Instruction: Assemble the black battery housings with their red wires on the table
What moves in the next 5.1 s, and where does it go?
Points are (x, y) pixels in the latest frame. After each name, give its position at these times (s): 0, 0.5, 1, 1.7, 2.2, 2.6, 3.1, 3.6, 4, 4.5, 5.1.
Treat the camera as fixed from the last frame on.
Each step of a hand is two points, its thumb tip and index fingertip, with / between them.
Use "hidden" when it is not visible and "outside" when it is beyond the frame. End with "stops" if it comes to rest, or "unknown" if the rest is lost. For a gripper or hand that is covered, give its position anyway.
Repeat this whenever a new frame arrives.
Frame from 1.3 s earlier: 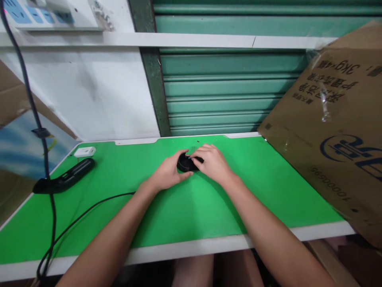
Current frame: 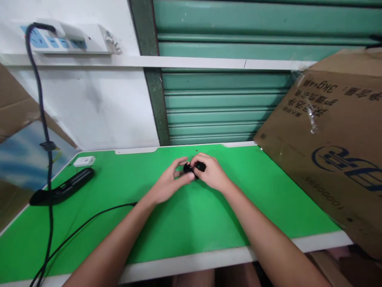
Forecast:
black battery housing with red wire: (193, 168) (187, 171) (186, 174) (188, 173) (187, 175) (188, 176) (188, 175) (187, 174) (188, 174) (192, 170) (190, 173)
left hand: (193, 174)/(191, 161) (186, 168)/(191, 161) (191, 166)/(189, 166) (188, 164)/(193, 159) (187, 166)/(193, 160) (188, 166)/(193, 162) (187, 166)/(192, 160) (187, 165)/(192, 161) (188, 175)/(194, 162) (188, 168)/(192, 158) (191, 170)/(191, 159)
right hand: (196, 170)/(190, 169) (199, 158)/(198, 149) (191, 160)/(193, 160) (192, 165)/(190, 166) (192, 170)/(186, 152) (193, 170)/(184, 156) (191, 171)/(185, 159) (191, 169)/(185, 164) (193, 173)/(185, 173) (196, 164)/(196, 145) (191, 171)/(188, 145)

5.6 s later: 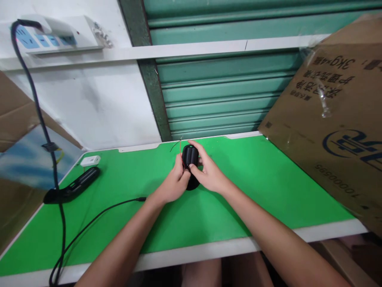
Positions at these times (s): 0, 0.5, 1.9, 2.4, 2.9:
left hand: (193, 169)/(193, 156) (190, 163)/(190, 152) (212, 180)/(212, 179) unknown
right hand: (191, 165)/(187, 141) (196, 160)/(193, 137) unknown

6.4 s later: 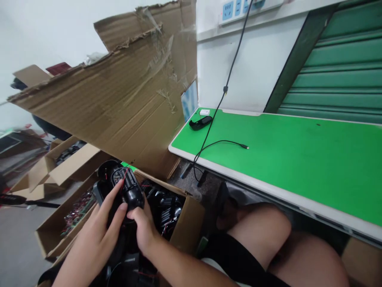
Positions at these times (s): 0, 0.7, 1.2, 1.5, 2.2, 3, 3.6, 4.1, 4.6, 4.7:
bunch of black wired battery housings: (119, 198) (109, 206) (191, 155) (273, 121) (269, 128) (280, 135) (290, 137) (296, 140) stops
left hand: (124, 205)/(119, 180) (111, 217)/(100, 183) (226, 156)/(207, 107) (333, 95)/(313, 69) (294, 106)/(283, 92) (294, 125)/(294, 110) (297, 135)/(289, 113) unknown
right hand: (129, 215)/(124, 193) (114, 232)/(113, 198) (225, 170)/(211, 141) (315, 109)/(290, 100) (288, 105)/(280, 108) (307, 119)/(309, 123) outside/(373, 143) unknown

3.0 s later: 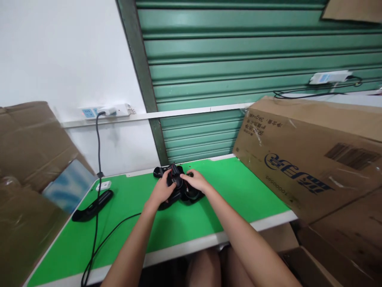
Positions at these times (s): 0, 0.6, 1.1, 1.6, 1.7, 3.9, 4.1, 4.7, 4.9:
left hand: (175, 182)/(172, 169) (177, 192)/(169, 174) unknown
right hand: (180, 175)/(185, 174) (210, 174)/(209, 179) unknown

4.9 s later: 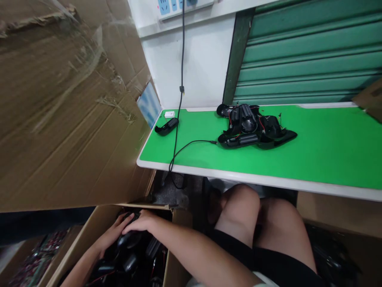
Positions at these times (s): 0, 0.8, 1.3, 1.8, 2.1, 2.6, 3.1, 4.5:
bunch of black wired battery housings: (130, 235) (102, 263) (77, 273) (82, 270) (171, 163) (234, 83) (193, 113) (201, 125)
left hand: (132, 214)/(132, 213) (100, 260)/(89, 243) (87, 272)/(51, 250) unknown
right hand: (120, 235)/(130, 219) outside/(110, 237) outside/(89, 247) unknown

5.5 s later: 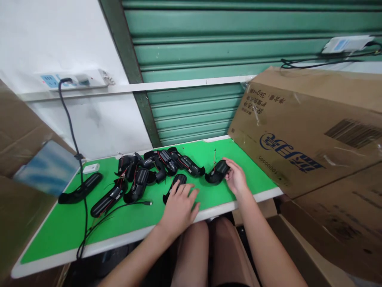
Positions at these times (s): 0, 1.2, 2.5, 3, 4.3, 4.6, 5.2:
black battery housing with red wire: (217, 172) (188, 167) (177, 157) (179, 158) (179, 158) (179, 157) (184, 156)
left hand: (197, 200)/(198, 191) (191, 156)/(195, 157) (175, 149)/(178, 144) (177, 150)/(177, 139) (178, 153)/(177, 140) (181, 158)/(178, 140) (182, 154)/(181, 141)
right hand: (225, 162)/(222, 160) (186, 145)/(182, 145) (182, 152)/(178, 153) (182, 154)/(181, 144) (183, 155)/(179, 155) (183, 156)/(180, 154) (185, 154)/(181, 137)

